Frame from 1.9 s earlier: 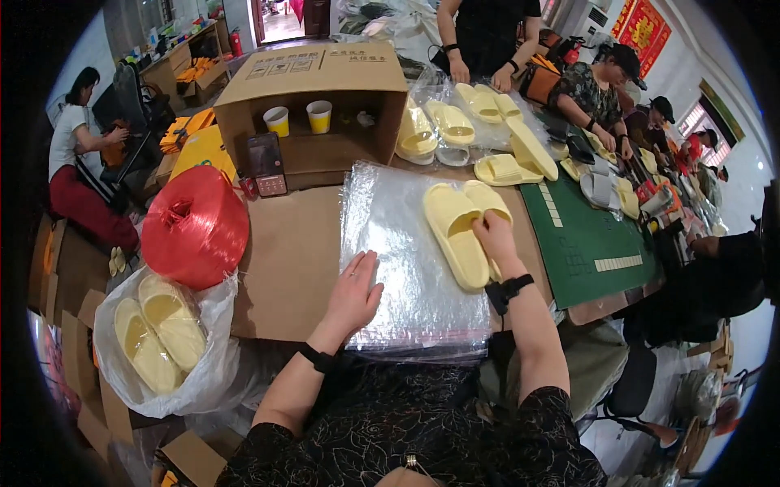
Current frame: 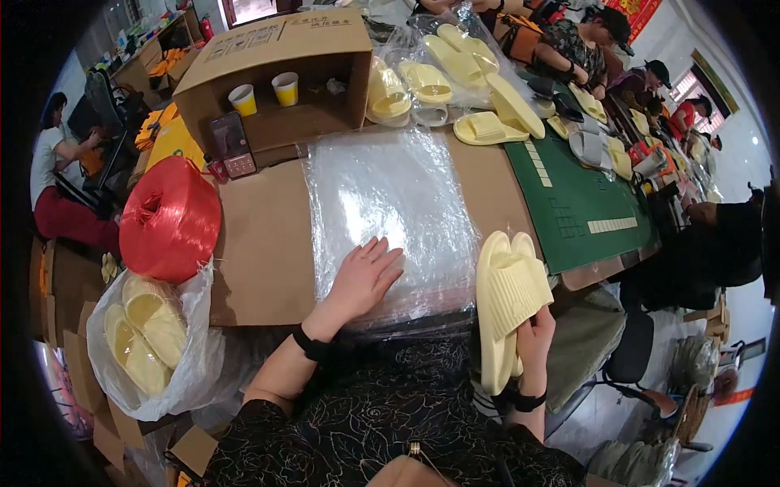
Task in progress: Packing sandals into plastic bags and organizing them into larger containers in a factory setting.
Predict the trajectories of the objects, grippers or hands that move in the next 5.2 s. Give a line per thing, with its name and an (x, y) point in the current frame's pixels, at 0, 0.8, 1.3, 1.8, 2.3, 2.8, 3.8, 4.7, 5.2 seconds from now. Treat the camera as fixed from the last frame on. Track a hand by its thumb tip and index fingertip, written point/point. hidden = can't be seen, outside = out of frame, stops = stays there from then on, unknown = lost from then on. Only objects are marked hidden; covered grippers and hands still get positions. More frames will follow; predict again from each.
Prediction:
pair of yellow sandals: (509, 304) (490, 310) (472, 296) (442, 307) (430, 287) (398, 209) (397, 217) (473, 242) (543, 333)
clear plastic bag: (390, 225) (387, 226) (388, 224) (386, 221) (376, 211) (378, 231) (397, 226) (467, 251) (545, 335)
left hand: (395, 275)/(397, 251) (377, 250)/(383, 245) (393, 289)/(394, 247) (384, 253)/(392, 241) (410, 283)/(420, 259) (417, 323)/(438, 293) (365, 266)/(349, 226) stops
right hand: (518, 307)/(522, 293) (501, 315)/(506, 311) (475, 303)/(490, 311) (457, 325)/(468, 319) (435, 290)/(447, 291) (399, 206)/(416, 210) (392, 216)/(413, 216) (489, 256)/(487, 258) (549, 334)/(546, 324)

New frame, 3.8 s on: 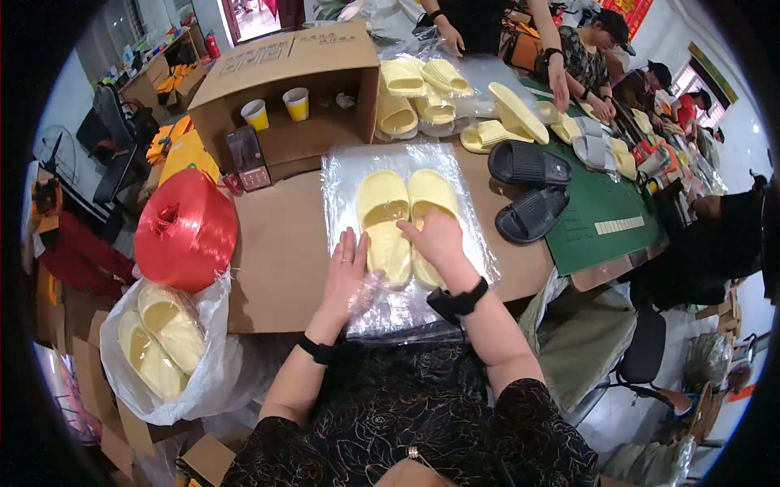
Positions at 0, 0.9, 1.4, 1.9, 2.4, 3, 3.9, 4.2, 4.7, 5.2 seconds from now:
pair of yellow sandals: (408, 224) (482, 246) (555, 335) hidden hidden hidden hidden hidden hidden hidden
pair of yellow sandals: hidden (578, 112) (578, 112) (578, 112) (501, 204) (501, 179) (415, 229) (417, 227) (509, 243) (525, 283)
clear plastic bag: (408, 234) (478, 255) (557, 336) hidden hidden hidden hidden hidden hidden hidden
left hand: (379, 272)/(362, 234) (370, 276)/(355, 240) (373, 274)/(359, 238) (372, 275)/(355, 239) (380, 275)/(356, 240) (388, 271)/(362, 236) (386, 273)/(357, 239) (386, 275)/(360, 239) (395, 294)/(381, 240) (402, 278)/(410, 265)
right hand: (403, 223)/(424, 223) (499, 259)/(497, 260) (561, 335)/(557, 325) (562, 304)/(563, 303) (527, 233)/(540, 206) (508, 176)/(506, 159) (414, 236)/(430, 218) (415, 221)/(430, 223) (518, 249)/(520, 258) (539, 285)/(540, 270)

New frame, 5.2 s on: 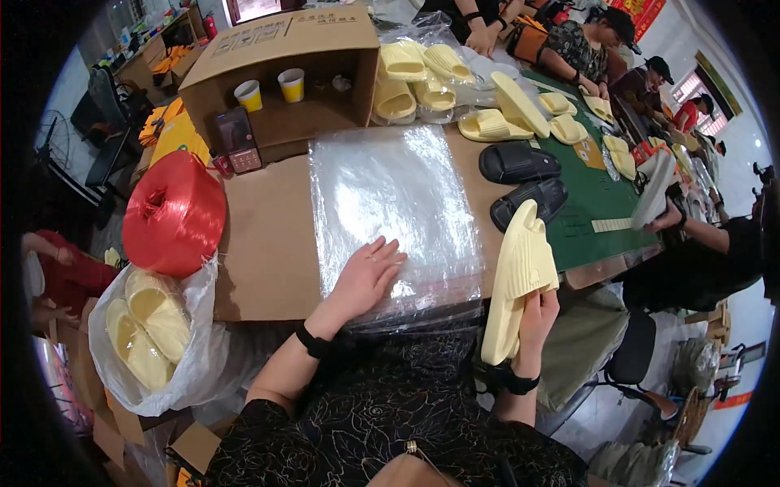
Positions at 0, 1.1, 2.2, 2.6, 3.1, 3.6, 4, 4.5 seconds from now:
pair of yellow sandals: (520, 280) (443, 293) (401, 218) (401, 218) (401, 215) (408, 211) (591, 292) (553, 314)
clear plastic bag: (395, 222) (392, 226) (401, 233) (398, 228) (397, 223) (400, 223) (576, 303) (553, 314)
left hand: (394, 269)/(402, 255) (408, 266)/(420, 245) (371, 266)/(374, 240) (365, 264)/(364, 232) (364, 265)/(361, 232) (363, 265)/(349, 222) (361, 262)/(351, 222) (363, 266)/(353, 227)
right hand: (534, 282)/(535, 267) (444, 298)/(457, 301) (462, 324)/(473, 294) (479, 260)/(483, 256) (398, 212)/(418, 216) (420, 208)/(428, 216) (582, 313)/(573, 285) (570, 324)/(564, 329)

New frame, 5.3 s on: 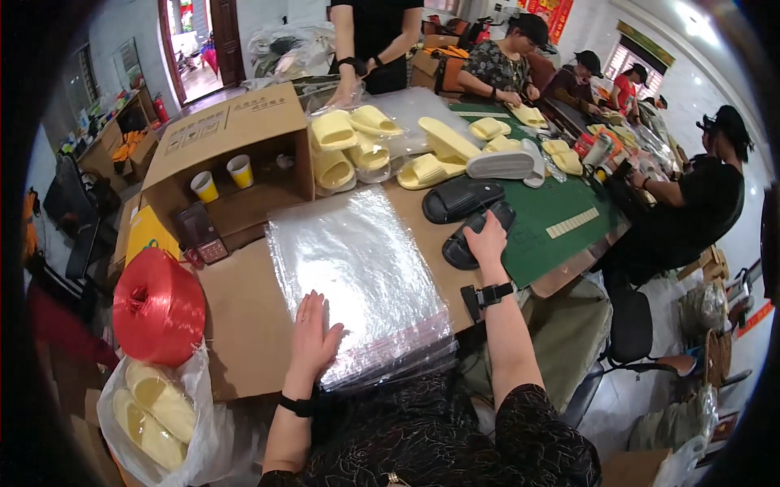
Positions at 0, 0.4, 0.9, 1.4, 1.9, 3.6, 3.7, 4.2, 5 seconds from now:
pair of black sandals: (470, 219) (467, 215) (471, 221) (381, 265) (369, 280) (491, 307) (491, 307) (471, 312) (471, 315)
left hand: (337, 326)/(319, 296) (337, 326)/(318, 296) (341, 326)/(320, 298) (343, 325)/(321, 297) (343, 327)/(319, 301) (370, 337)/(367, 312) (371, 337)/(367, 312) (364, 333)/(361, 312) (345, 307)/(354, 302)
right hand: (467, 225)/(490, 206) (470, 214)/(487, 192) (474, 212)/(481, 204) (406, 251)/(409, 239) (362, 287)/(379, 270) (501, 306)/(502, 318) (501, 306)/(501, 318) (482, 311)/(481, 318) (481, 319)/(479, 310)

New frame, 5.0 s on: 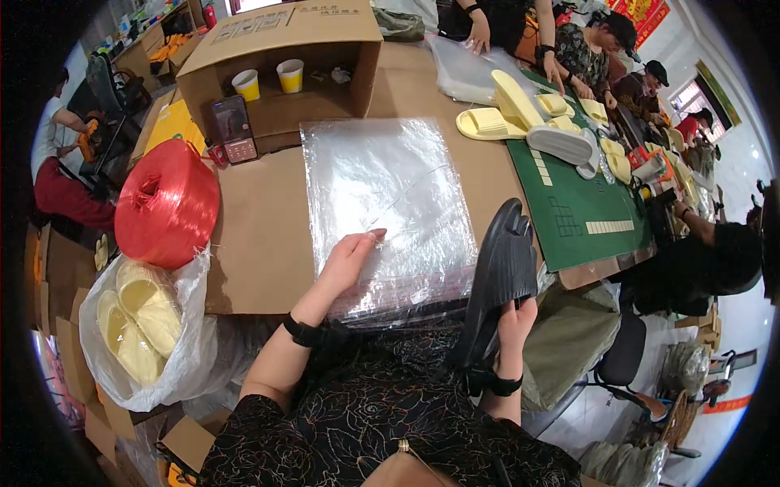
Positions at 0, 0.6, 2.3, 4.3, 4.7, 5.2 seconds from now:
pair of black sandals: (500, 282) (440, 293) (393, 206) stops
left hand: (373, 239)/(383, 235) (385, 242)/(391, 236) (346, 263)/(336, 222) (323, 261)/(327, 230) (328, 261)/(330, 231) (331, 260)/(333, 230)
right hand: (508, 290)/(509, 280) (449, 308)/(466, 309) (443, 365)/(418, 345) (405, 259)/(416, 229) stops

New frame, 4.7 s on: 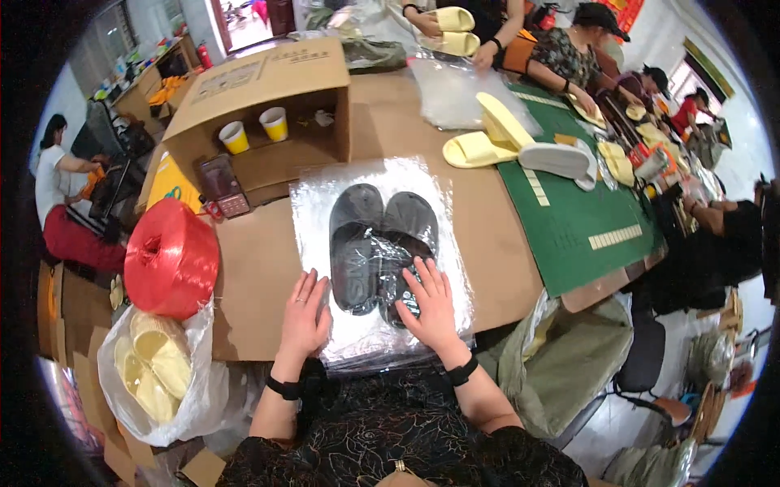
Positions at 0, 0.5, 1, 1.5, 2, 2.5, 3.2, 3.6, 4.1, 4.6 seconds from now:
left hand: (325, 308)/(324, 279) (328, 306)/(326, 278) (329, 306)/(328, 278) (324, 308)/(324, 280) (321, 309)/(319, 280) (321, 308)/(319, 280) (323, 308)/(322, 280) (327, 310)/(325, 281) (323, 315)/(325, 285) (320, 317)/(324, 295)

